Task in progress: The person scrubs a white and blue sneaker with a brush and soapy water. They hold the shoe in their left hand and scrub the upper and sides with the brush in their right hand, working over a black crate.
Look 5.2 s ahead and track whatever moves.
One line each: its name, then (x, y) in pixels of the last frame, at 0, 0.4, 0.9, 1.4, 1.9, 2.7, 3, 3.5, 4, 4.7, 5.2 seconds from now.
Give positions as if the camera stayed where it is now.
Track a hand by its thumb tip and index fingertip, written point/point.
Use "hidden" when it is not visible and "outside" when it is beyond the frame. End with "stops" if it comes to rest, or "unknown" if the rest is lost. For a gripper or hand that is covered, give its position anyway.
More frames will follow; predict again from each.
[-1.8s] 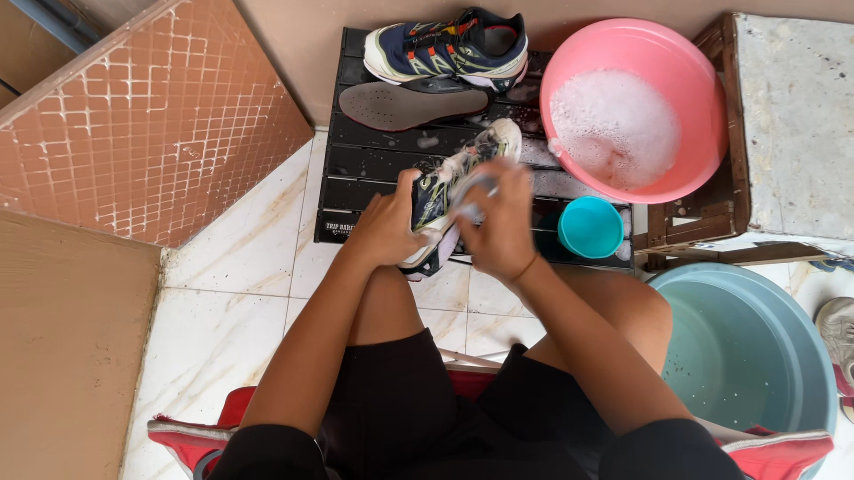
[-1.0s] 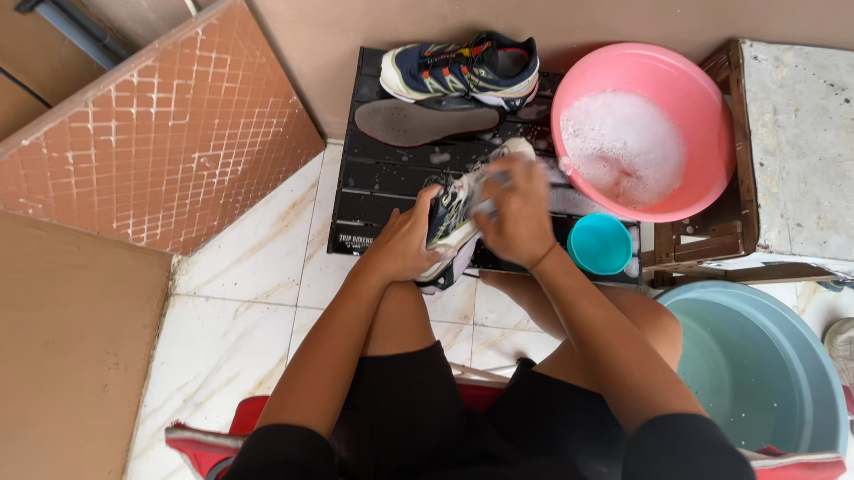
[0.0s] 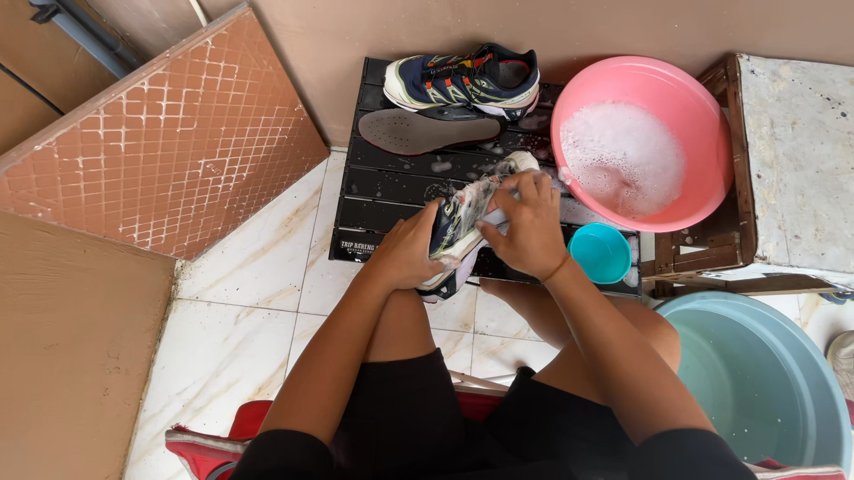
small pale blue scrub brush: (495, 215) (478, 245) (466, 244) (470, 240) (474, 226) (477, 231) (476, 236) (468, 236) (476, 224) (486, 208) (484, 207)
left hand: (452, 261)/(442, 198) (451, 264)/(445, 195) (456, 272)/(444, 191) (461, 273)/(447, 192) (468, 280)/(449, 194) (467, 282)/(453, 196) (465, 279)/(453, 193) (458, 277)/(448, 192) (467, 279)/(453, 192) (464, 280)/(460, 196) (464, 282)/(458, 198)
right hand: (484, 225)/(493, 220) (466, 262)/(471, 247) (453, 266)/(457, 250) (458, 259)/(467, 245) (461, 240)/(471, 232) (464, 245)/(471, 235) (460, 257)/(471, 243) (451, 256)/(463, 243) (456, 240)/(472, 230) (467, 217)/(483, 212) (474, 220)/(486, 205)

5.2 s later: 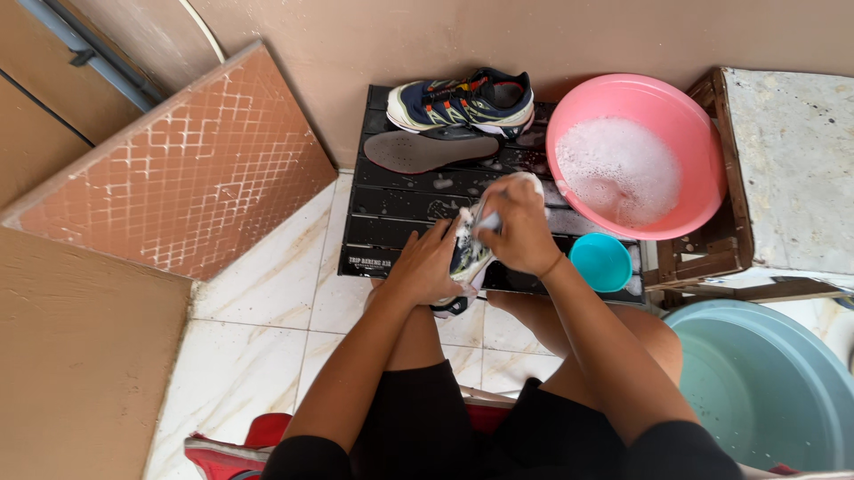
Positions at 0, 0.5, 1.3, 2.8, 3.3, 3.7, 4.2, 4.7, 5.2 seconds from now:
soapy white and blue sneaker: (472, 239) (476, 239) (480, 234) (490, 217) (487, 217) (479, 238) (476, 229) stops
small pale blue scrub brush: (487, 220) (491, 219) (496, 220) (472, 265) (465, 269) (511, 220) (484, 246) (489, 235) (486, 244)
right hand: (477, 233)/(489, 218) (485, 230)/(491, 220) (485, 233)/(494, 217) (460, 283)/(469, 266) (452, 289)/(458, 273) (503, 231)/(513, 220) (475, 258)/(478, 245) (481, 241)/(485, 240) (476, 252)/(485, 243)

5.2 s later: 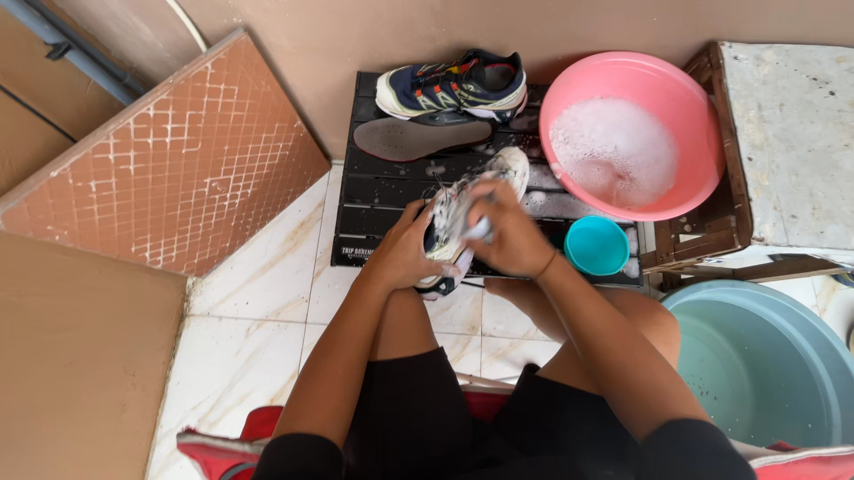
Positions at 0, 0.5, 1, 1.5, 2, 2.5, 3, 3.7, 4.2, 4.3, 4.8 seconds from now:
small pale blue scrub brush: (475, 228) (464, 232) (468, 230) (464, 234) (448, 244) (445, 247) (479, 196) (457, 222) (451, 223) (453, 223) (467, 204)
right hand: (465, 237)/(474, 227) (446, 246)/(464, 234) (461, 247)/(470, 231) (455, 249)/(462, 233) (432, 260)/(448, 244) (426, 263)/(440, 248) (466, 208)/(477, 198) (442, 232)/(454, 216) (439, 237)/(454, 213) (439, 232)/(452, 216) (453, 216)/(468, 202)

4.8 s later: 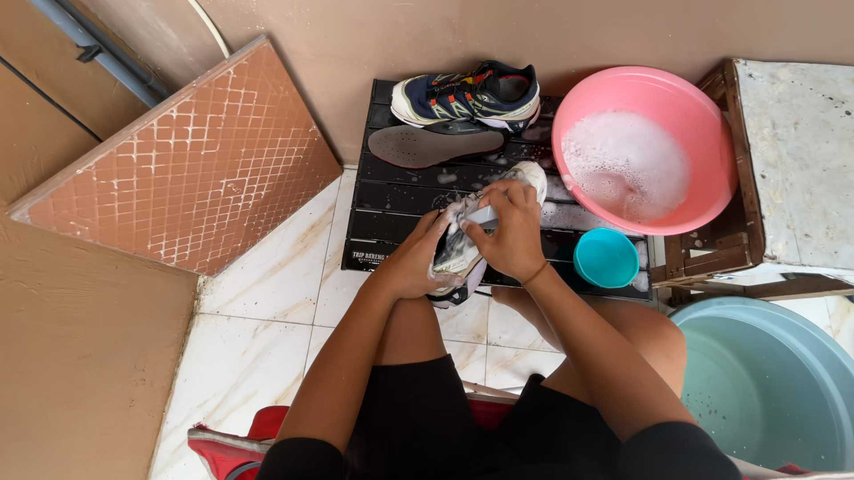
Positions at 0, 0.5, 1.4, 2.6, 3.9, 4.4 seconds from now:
small pale blue scrub brush: (480, 215) (496, 209) (465, 245) (513, 204) (474, 237) (475, 230)
right hand: (466, 226)/(481, 213) (488, 222)/(498, 207) (459, 265)/(462, 243) (510, 216)/(516, 201) (458, 250)/(466, 236) (458, 243)/(474, 229)

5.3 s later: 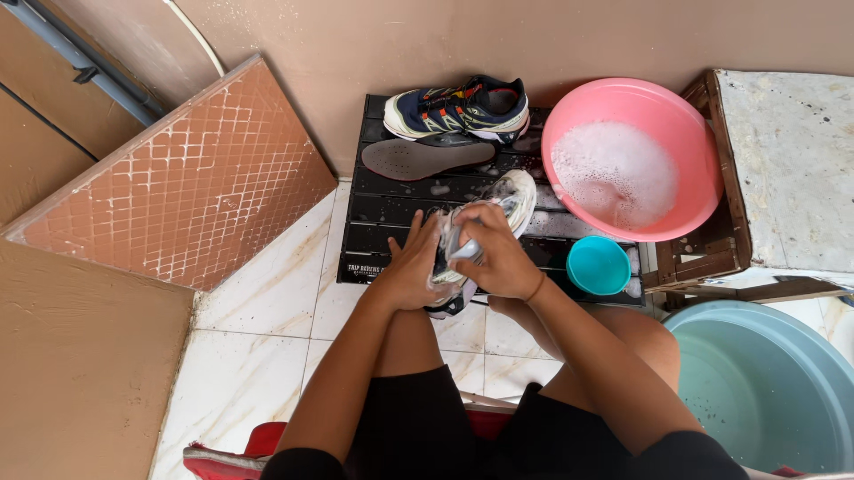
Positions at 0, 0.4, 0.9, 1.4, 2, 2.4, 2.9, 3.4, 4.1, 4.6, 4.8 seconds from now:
small pale blue scrub brush: (464, 248) (476, 226) (476, 226) (499, 221) (551, 201) (514, 216) (504, 206) (503, 204) (483, 251) (491, 219) (481, 244)
left hand: (461, 287)/(445, 217) (463, 287)/(449, 215) (463, 286)/(454, 215) (464, 286)/(451, 214) (452, 270)/(438, 211) (456, 272)/(438, 210) (467, 270)/(439, 205) (479, 285)/(455, 207) (476, 284)/(454, 213) (476, 279)/(450, 208) (474, 278)/(447, 210)
right hand: (458, 247)/(470, 241) (460, 238)/(479, 228) (463, 236)/(478, 224) (499, 232)/(504, 215) (536, 204)/(554, 200) (502, 222)/(513, 212) (489, 209)/(502, 203) (498, 216)/(503, 206) (471, 261)/(478, 252) (481, 226)/(490, 219) (465, 255)/(479, 250)

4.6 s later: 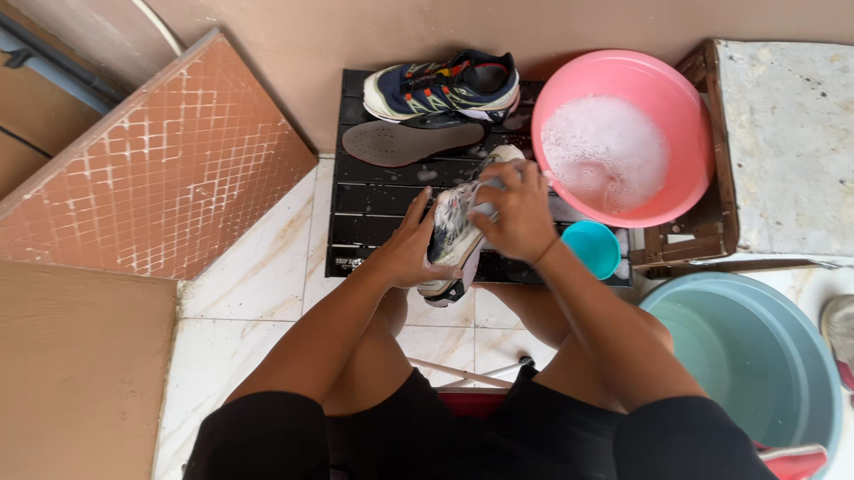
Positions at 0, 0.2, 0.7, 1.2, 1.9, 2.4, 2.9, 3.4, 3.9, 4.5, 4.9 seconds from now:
soapy white and blue sneaker: (463, 223) (464, 210) (473, 205) (463, 220) (462, 221) (466, 220) (466, 214) (466, 217) (465, 223) (473, 222) (474, 218)
small pale blue scrub brush: (482, 209) (472, 238) (468, 247) (470, 232) (477, 227) (483, 232) (473, 241) (473, 233) (480, 220) (504, 201) (515, 258)
right hand: (471, 216)/(480, 210) (456, 249)/(471, 244) (455, 261)/(460, 248) (453, 241)/(465, 236) (472, 236)/(476, 226) (471, 245)/(477, 236) (461, 254)/(470, 246) (463, 246)/(472, 235) (477, 231)/(482, 215) (496, 217)/(503, 198) (507, 278)/(508, 193)

